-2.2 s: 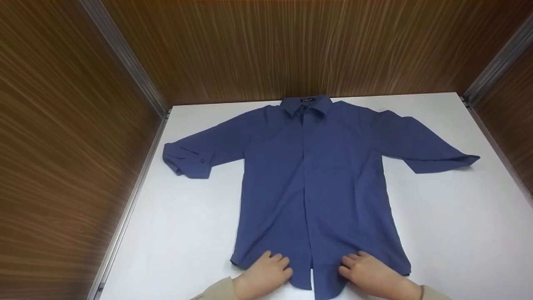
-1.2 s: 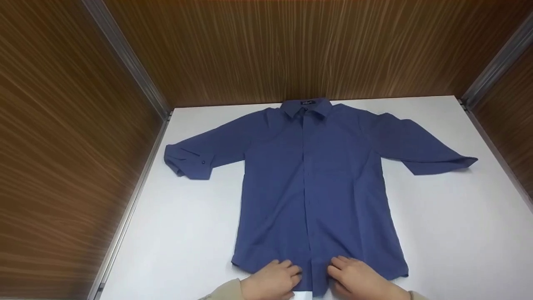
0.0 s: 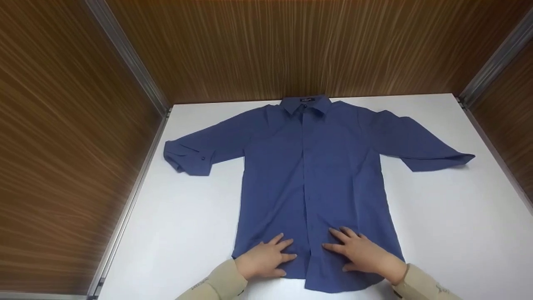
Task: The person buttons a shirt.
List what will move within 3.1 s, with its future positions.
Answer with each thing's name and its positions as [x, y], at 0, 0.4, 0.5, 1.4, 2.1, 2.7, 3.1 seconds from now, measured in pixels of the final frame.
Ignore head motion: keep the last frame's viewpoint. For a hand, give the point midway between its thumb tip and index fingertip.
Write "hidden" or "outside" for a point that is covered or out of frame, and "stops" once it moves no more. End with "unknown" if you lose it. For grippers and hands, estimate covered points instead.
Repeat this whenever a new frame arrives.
left hand: [296, 264] [296, 249] [296, 247] [291, 213] [271, 175] [271, 173] [272, 169]
right hand: [337, 256] [335, 235] [334, 232] [336, 207] [339, 170] [341, 167] [342, 167]

